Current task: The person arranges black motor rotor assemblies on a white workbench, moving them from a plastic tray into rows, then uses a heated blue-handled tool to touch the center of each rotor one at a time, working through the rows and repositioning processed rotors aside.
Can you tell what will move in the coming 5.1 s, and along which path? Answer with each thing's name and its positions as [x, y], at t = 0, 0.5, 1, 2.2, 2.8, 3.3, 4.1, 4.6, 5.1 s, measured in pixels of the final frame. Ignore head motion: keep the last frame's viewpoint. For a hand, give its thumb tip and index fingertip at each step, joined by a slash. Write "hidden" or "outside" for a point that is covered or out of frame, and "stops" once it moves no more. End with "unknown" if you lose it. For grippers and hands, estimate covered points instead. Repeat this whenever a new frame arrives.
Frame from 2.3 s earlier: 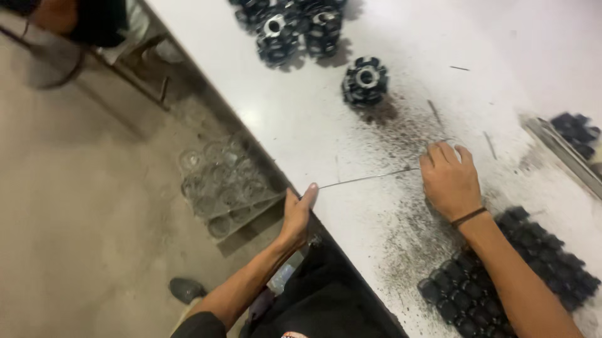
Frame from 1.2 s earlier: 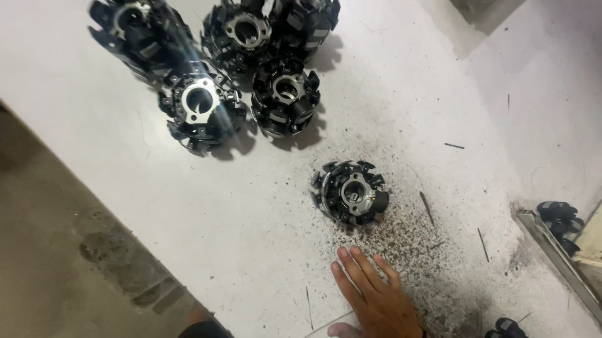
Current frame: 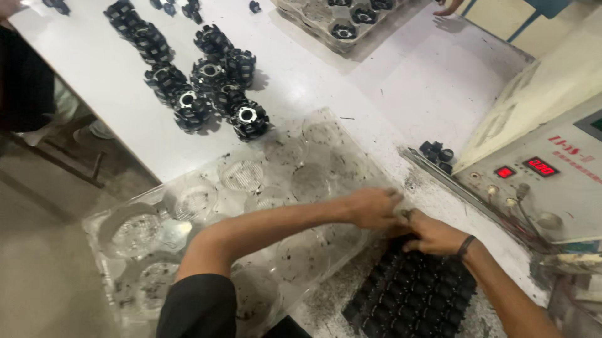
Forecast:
clear plastic tray: [240, 235] [275, 204] [283, 191] stops
bunch of small black bobbins: hidden [388, 177] [393, 157] stops
bunch of small black bobbins: hidden hidden [382, 210] [366, 189] [366, 182] [363, 176] stops
bunch of small black bobbins: hidden hidden [380, 285] [331, 210] stops
left hand: [417, 223]/[407, 199] [325, 167]/[344, 154] [353, 325]/[386, 289] outside/[385, 303] outside/[388, 317] outside/[384, 314] [317, 187]/[314, 175] outside/[408, 332] outside/[403, 333]
right hand: [402, 249]/[391, 235] [405, 195]/[385, 179] [376, 223]/[366, 208] [382, 184]/[380, 185] [364, 190]/[365, 175] [402, 265]/[376, 258] [414, 247]/[402, 237] [348, 132]/[341, 119] [421, 311]/[400, 296]

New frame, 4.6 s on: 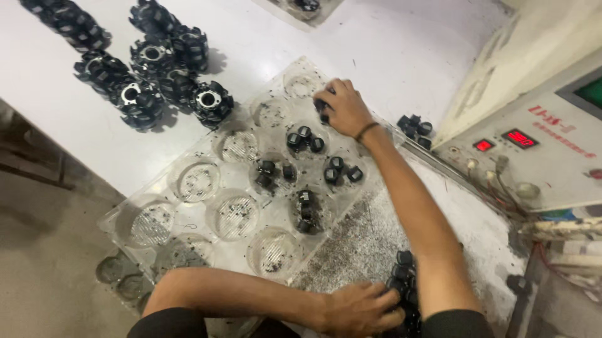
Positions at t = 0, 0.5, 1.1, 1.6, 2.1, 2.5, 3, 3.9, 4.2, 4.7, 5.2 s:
clear plastic tray: [254, 192] [254, 192] [254, 192] [254, 192] [248, 178] [294, 138] stops
left hand: [375, 333]/[398, 315] [382, 335]/[394, 315] [324, 228]/[336, 221] [275, 150]/[257, 138] [262, 138]/[234, 133] [299, 105]/[281, 104] [375, 291]/[378, 279] [289, 209]/[277, 187] [343, 308]/[341, 284] outside outside/[412, 336]
right hand: [322, 113]/[313, 99] [410, 293]/[388, 280] [266, 122]/[243, 100] [434, 267]/[414, 250] [422, 235]/[415, 224] [355, 210]/[333, 199] [397, 265]/[384, 250] [414, 220]/[403, 206] [306, 174]/[282, 161] [444, 311]/[433, 290] [240, 158]/[223, 146]

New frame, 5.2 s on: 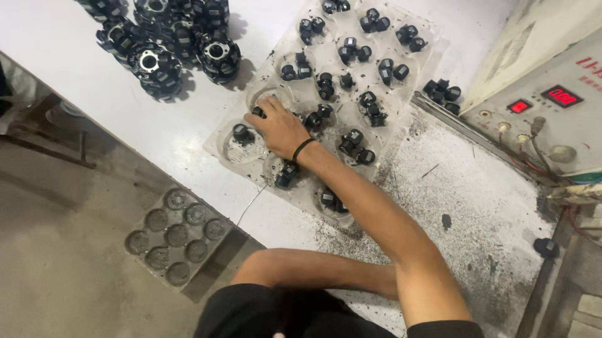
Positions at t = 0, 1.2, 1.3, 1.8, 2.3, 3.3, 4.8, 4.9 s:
clear plastic tray: [323, 103] [341, 87] [351, 67] [372, 54] [376, 19] outside hidden hidden
left hand: [427, 315]/[437, 300] [270, 167]/[288, 126] [282, 151]/[296, 103] [274, 72]/[303, 50] [299, 73]/[318, 49] [223, 77]/[218, 36] outside outside
right hand: [263, 128]/[246, 115] [387, 168]/[399, 151] [383, 154]/[404, 138] [383, 150]/[405, 139] [388, 84]/[421, 70] [345, 118]/[344, 102] [269, 218]/[261, 202] [268, 215]/[260, 199]

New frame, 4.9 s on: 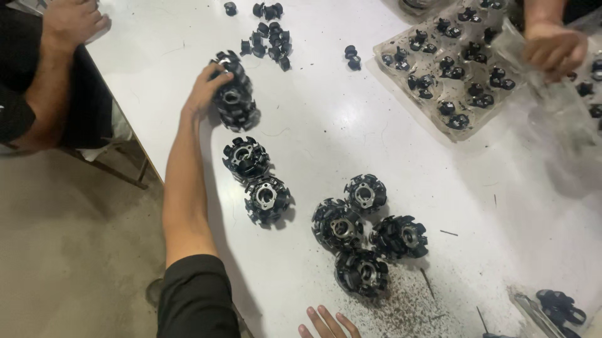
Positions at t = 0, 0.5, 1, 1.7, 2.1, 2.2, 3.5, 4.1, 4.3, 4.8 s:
black rotor assembly: hidden hidden hidden hidden hidden hidden [469, 261] outside outside outside
stack of black rotors: [228, 73] [367, 165] hidden hidden hidden hidden hidden hidden hidden hidden
left hand: [237, 70]/[233, 67] [368, 164]/[372, 161] outside/[484, 314] outside outside outside [479, 273]/[475, 246] outside outside outside
right hand: outside/[306, 322] outside outside/[540, 331] outside outside outside outside outside outside outside

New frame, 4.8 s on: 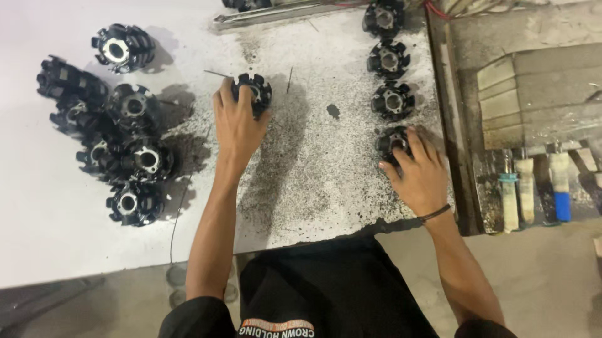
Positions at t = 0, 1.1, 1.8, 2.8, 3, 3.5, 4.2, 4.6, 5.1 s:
black rotor assembly: [250, 94] [404, 187] stops
black rotor assembly: hidden [289, 124] [340, 29] stops
black rotor assembly: hidden hidden [342, 129] [343, 66] [345, 67] stops
black rotor assembly: [118, 49] [118, 49] [118, 49] [139, 48] [209, 72] [354, 120] [350, 112] stops
black rotor assembly: hidden hidden hidden hidden [180, 59] [180, 59] [242, 97] [326, 152] [356, 155]
black rotor assembly: hidden hidden hidden hidden hidden hidden hidden [255, 109] [308, 179]
left hand: [270, 112]/[250, 97] [288, 141]/[280, 115] [316, 117]/[337, 99] [165, 46]/[122, 32] [241, 90]/[235, 63] [347, 98]/[348, 76] [253, 128]/[246, 101] [321, 173]/[331, 154] [316, 205]/[311, 189]
right hand: [382, 166]/[395, 152] [330, 164]/[332, 135] [356, 128]/[338, 102] [340, 97]/[351, 75] [343, 95]/[350, 77] [344, 145]/[358, 131] [346, 135]/[357, 119] [351, 140]/[357, 122] [362, 178]/[362, 162]

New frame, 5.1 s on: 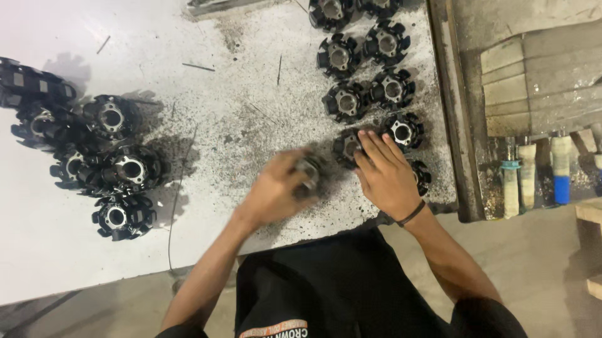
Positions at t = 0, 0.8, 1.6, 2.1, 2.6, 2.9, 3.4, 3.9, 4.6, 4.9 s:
black rotor assembly: [305, 175] [363, 188] [360, 190] [360, 190] [360, 190] [360, 190] [360, 190] [360, 190] [360, 190] hidden
black rotor assembly: [133, 170] [128, 165] [278, 89] [284, 52] [280, 15] stops
black rotor assembly: hidden hidden [161, 153] [307, 106] [296, 65] [300, 62] stops
black rotor assembly: hidden hidden hidden [191, 163] [191, 163] [207, 155] [297, 127] [300, 107] [310, 102] [310, 104]
black rotor assembly: [112, 117] [112, 117] [112, 117] [112, 117] [112, 117] [112, 117] [112, 117] [104, 116] [250, 139] [302, 157]
left hand: [314, 199]/[308, 183] [180, 161]/[134, 157] [192, 165]/[173, 157] [286, 82]/[286, 61] [232, 93]/[215, 52] [234, 167]/[209, 129] [290, 96]/[287, 68] [184, 93]/[142, 85] [266, 156]/[265, 138] [247, 128]/[217, 117]
right hand: [360, 168]/[359, 151] [362, 209]/[365, 189] [288, 115]/[288, 93] [303, 137]/[320, 119] [296, 112]/[317, 88] [298, 90]/[307, 70] [302, 153]/[317, 134] [309, 149]/[320, 124] [310, 128]/[317, 106] [314, 179]/[319, 158]

